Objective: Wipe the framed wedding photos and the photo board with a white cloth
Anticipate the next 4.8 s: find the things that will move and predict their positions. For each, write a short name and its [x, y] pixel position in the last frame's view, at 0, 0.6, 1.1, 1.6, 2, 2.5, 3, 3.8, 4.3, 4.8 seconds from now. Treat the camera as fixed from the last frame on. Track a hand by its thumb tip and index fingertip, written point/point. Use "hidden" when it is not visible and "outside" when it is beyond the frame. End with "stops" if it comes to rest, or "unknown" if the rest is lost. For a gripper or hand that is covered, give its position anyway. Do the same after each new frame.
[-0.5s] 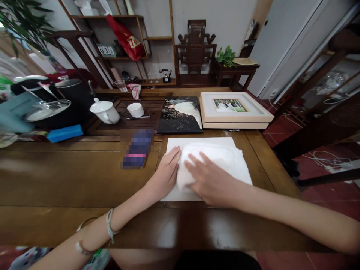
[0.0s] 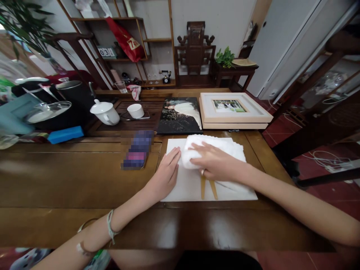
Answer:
white fluffy cloth: [214, 156] [191, 148] [238, 153] [211, 150] [211, 173] [211, 152] [215, 175] [213, 152] [211, 188] [237, 168]
right hand: [201, 170]/[191, 167] [172, 143]/[175, 146] [218, 148]/[218, 150] [196, 162]/[190, 155] [208, 197]/[197, 195] [206, 162]/[198, 158] [216, 194]/[204, 191] [207, 160]/[201, 155] [218, 208]/[205, 209] [237, 181]/[226, 178]

